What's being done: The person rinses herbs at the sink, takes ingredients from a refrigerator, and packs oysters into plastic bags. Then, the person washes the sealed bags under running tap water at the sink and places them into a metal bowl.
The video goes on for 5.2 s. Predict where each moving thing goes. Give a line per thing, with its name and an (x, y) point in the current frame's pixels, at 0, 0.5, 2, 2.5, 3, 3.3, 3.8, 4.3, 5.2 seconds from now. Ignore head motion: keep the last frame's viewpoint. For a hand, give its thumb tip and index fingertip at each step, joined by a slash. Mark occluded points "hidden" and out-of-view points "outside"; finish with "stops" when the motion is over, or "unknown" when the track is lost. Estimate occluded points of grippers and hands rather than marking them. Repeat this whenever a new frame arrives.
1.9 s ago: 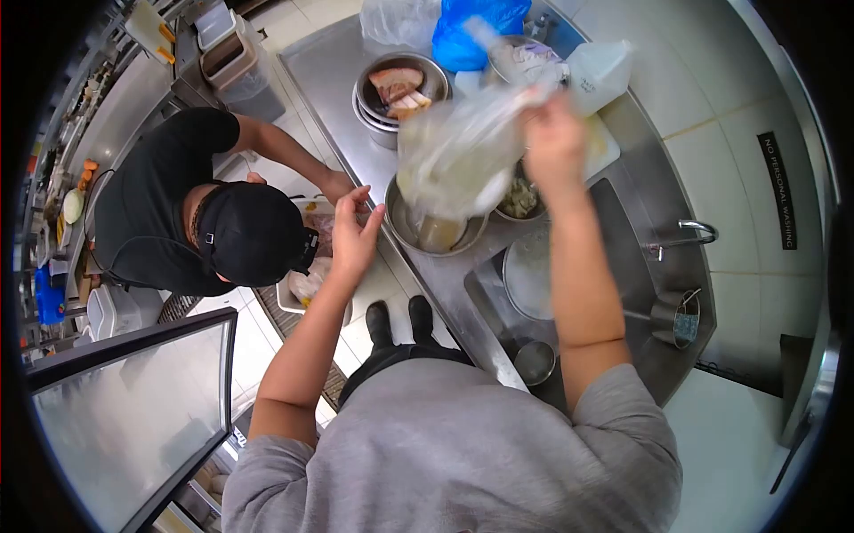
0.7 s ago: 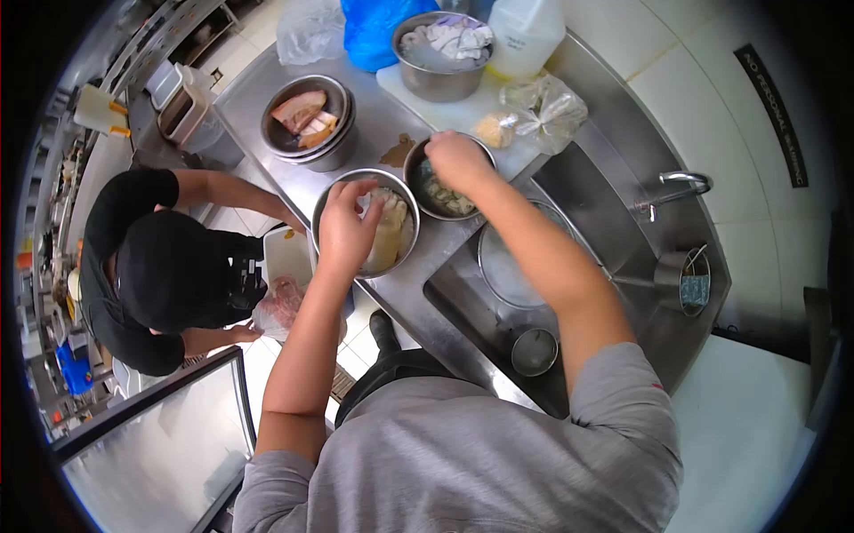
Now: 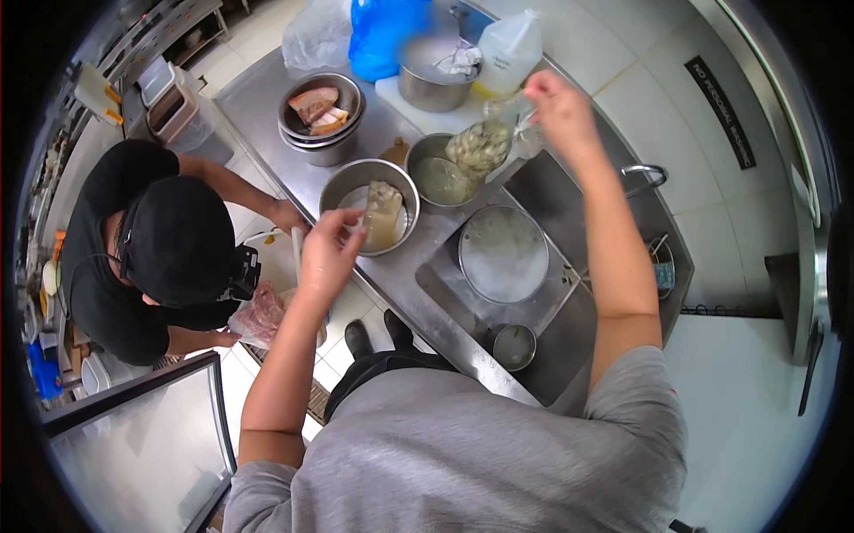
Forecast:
large steel bowl: (370, 207) (370, 207) (370, 207) (370, 207) (372, 203) (373, 202) (361, 206) (454, 195) (568, 201)
medium steel bowl: (444, 171) (444, 168) (504, 222) (471, 200) stops
small clear oyster bag: (483, 143) (566, 244) (538, 316) stops
sealed bag of oysters: (382, 216) (382, 216) (382, 216) (382, 201) (390, 205) (368, 200) (422, 131) (431, 137) (431, 137)
left hand: (363, 233)/(359, 216) (451, 210)/(456, 203) (507, 261)/(516, 251) (469, 282)/(479, 259) (341, 219)/(326, 210) (334, 202)/(336, 193) (328, 228)/(322, 197) (396, 202)/(399, 167) (553, 207)/(550, 177)
right hand: (529, 91)/(529, 93) (616, 230)/(619, 229) (558, 241)/(563, 233) (360, 237)/(361, 239) (354, 230)/(353, 229) (361, 182)/(363, 175) (456, 101)/(458, 110) (579, 200)/(596, 190) (589, 172)/(579, 172)

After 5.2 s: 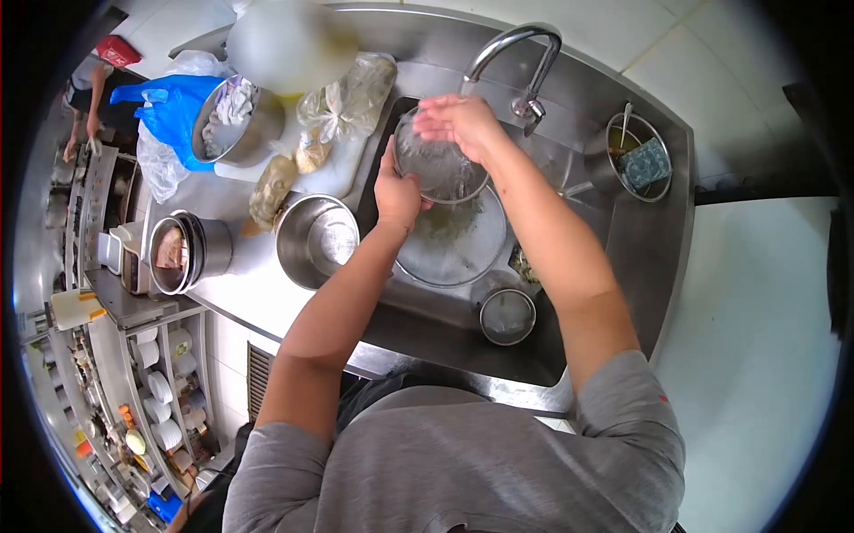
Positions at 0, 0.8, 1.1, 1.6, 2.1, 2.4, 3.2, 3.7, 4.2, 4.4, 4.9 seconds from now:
large steel bowl: (440, 153) (480, 152) (464, 161) (476, 166) (460, 180) (473, 254) (233, 280) (248, 288) (238, 282) stops
small clear oyster bag: (524, 265) (524, 265) (524, 265) (525, 264) (526, 263) (532, 266) (470, 179) (304, 247) (319, 240) (309, 242) (304, 228)
left hand: (415, 180)/(397, 143) (478, 113)/(459, 103) (461, 117)/(460, 111) (463, 140)/(432, 145) (427, 205)/(427, 190) (452, 279)/(448, 282) (211, 324)/(203, 299) (220, 320)/(209, 290) (212, 303)/(197, 279) (206, 282)/(203, 259) (287, 222)/(286, 218)
right hand: (425, 108)/(422, 113) (522, 136)/(504, 139) (516, 155)/(497, 153) (464, 170)/(471, 173) (533, 245)/(540, 238) (534, 267)/(543, 266) (491, 204)/(501, 201) (300, 237)/(303, 240) (323, 210)/(315, 207) (310, 207)/(305, 205) (300, 211)/(305, 190)

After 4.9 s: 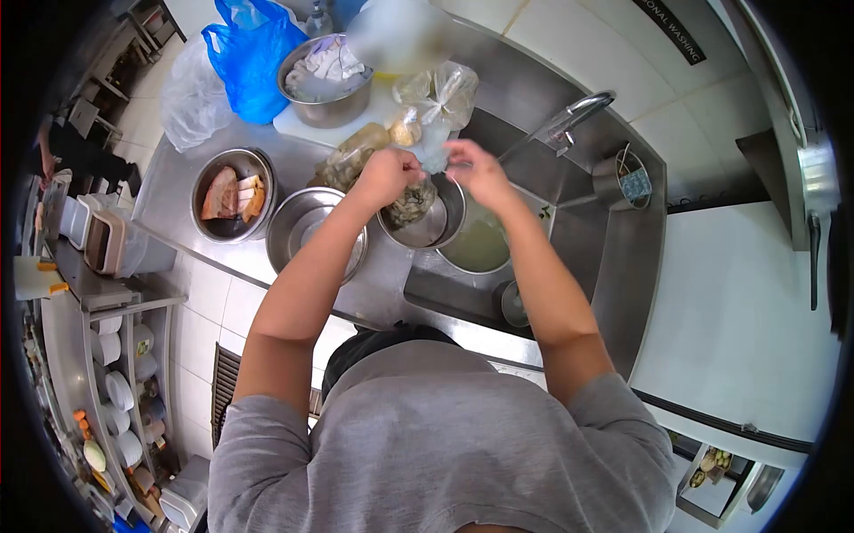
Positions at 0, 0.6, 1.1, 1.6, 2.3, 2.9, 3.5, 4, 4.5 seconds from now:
small clear oyster bag: (415, 191) (425, 212) (400, 209) (398, 217) (397, 215) (388, 219) (397, 210) (390, 210) (390, 188)
left hand: (422, 177)/(416, 175) (434, 190)/(424, 205) (410, 201)/(392, 207) (406, 223)/(383, 210) (409, 221)/(400, 225) (390, 207)/(382, 207) (376, 237)/(370, 232) (379, 191)/(374, 183) (345, 193)/(343, 178)
right hand: (443, 170)/(445, 155) (432, 190)/(433, 190) (412, 217)/(415, 199) (428, 214)/(434, 211) (424, 215)/(426, 212) (402, 221)/(391, 206) (434, 193)/(434, 192) (429, 210)/(428, 210) (367, 217)/(370, 217)

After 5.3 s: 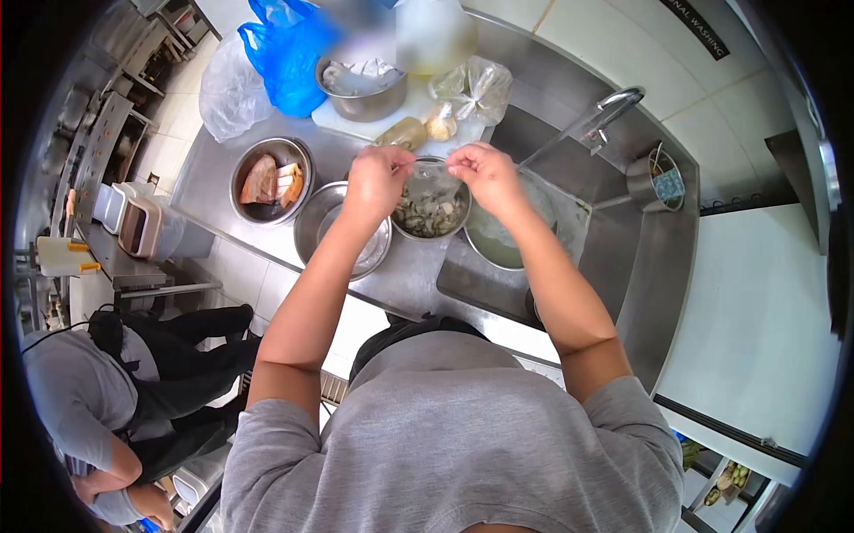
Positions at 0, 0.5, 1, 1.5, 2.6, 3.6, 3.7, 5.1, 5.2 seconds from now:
small clear oyster bag: (430, 191) (441, 162) (522, 52) (502, 56) stops
sealed bag of oysters: (399, 137) (399, 137) (399, 137) (399, 137) (388, 147) (551, 151) (545, 142) (551, 226) (538, 229)
left hand: (410, 167)/(409, 161) (412, 165)/(407, 147) (353, 204)/(352, 191) (361, 196)/(360, 182) (316, 244)/(317, 231) (340, 243)/(336, 240) (384, 220)/(381, 215) (560, 218)/(556, 219) (545, 228)/(540, 229)
right hand: (449, 171)/(455, 165) (468, 153)/(466, 143) (565, 43)/(569, 35) (563, 126)/(558, 125) (417, 115)/(414, 113) (560, 123)/(568, 131) (560, 119)/(566, 127) (529, 232)/(536, 220) (521, 253)/(530, 238)

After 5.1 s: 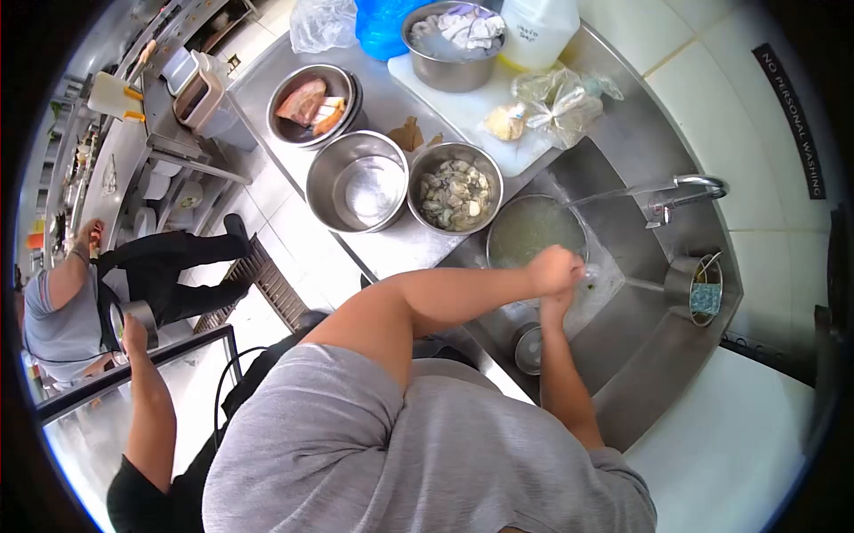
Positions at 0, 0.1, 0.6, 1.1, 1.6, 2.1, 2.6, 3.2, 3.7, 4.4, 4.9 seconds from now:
large clear plastic bag: (558, 105) (558, 105) (558, 105) (558, 105) (558, 105) (558, 94) (559, 94) (570, 101) (565, 100) (561, 93) (550, 89)
sealed bag of oysters: (568, 277) (553, 274) (441, 211) (478, 213) (358, 136) (370, 134) (401, 148) (401, 148) (401, 148) (401, 148) (373, 186)
left hand: (580, 273)/(577, 273) (560, 276)/(555, 275) (522, 245)/(517, 243) (501, 195)/(514, 219) (348, 124)/(357, 127) (332, 136)/(322, 114) (478, 114)/(486, 101) (544, 90)/(551, 74) (488, 101)/(507, 90) (347, 126)/(361, 110) (355, 200)/(356, 179)
right hand: (546, 272)/(559, 263) (527, 288)/(544, 279) (502, 230)/(525, 218) (486, 224)/(526, 202) (575, 96)/(577, 85) (540, 88)/(531, 74) (548, 88)/(545, 76) (587, 88)/(589, 90) (600, 82)/(600, 76) (533, 101)/(522, 89) (553, 2)/outside

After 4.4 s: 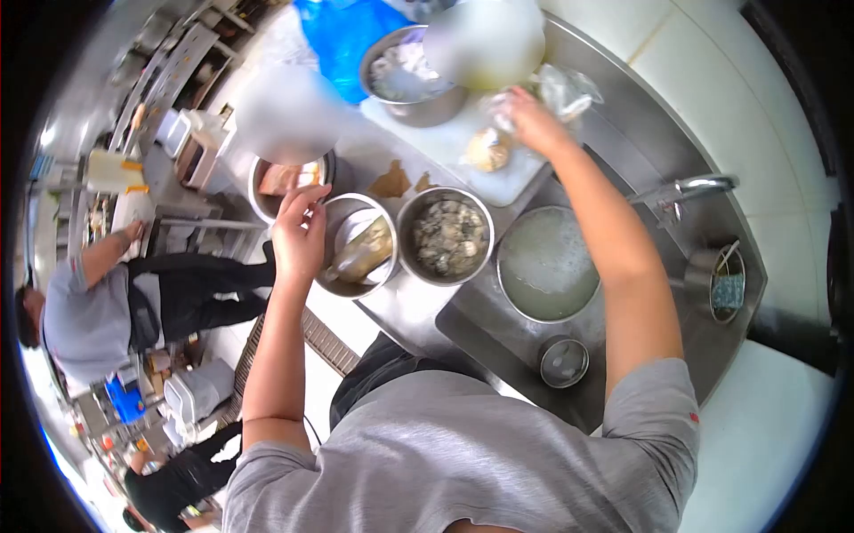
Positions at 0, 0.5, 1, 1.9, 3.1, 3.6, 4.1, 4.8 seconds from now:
large clear plastic bag: (540, 104) (515, 120) (515, 120) (546, 133) (525, 108) stops
sealed bag of oysters: (362, 252) (362, 251) (315, 272) hidden (329, 251) (346, 257) (361, 263) (366, 267)
sealed bag of oysters: hidden (471, 44) (326, 231) (319, 232) stops
sealed bag of oysters: hidden hidden hidden hidden (449, 240) (327, 257) (361, 237) (361, 243)
left hand: (318, 208)/(326, 189) (352, 260)/(350, 238) (317, 247)/(315, 231) (418, 168)/(409, 135) (320, 246)/(325, 231) (341, 217)/(350, 194) (351, 260)/(358, 250) (355, 272)/(364, 254)
right hand: (512, 120)/(498, 109) (483, 25)/(504, 1) (328, 229)/(334, 202) (526, 105)/(553, 71) (425, 256)/(484, 194) (318, 260)/(352, 235) (369, 250)/(378, 246) (474, 279)/(495, 268)

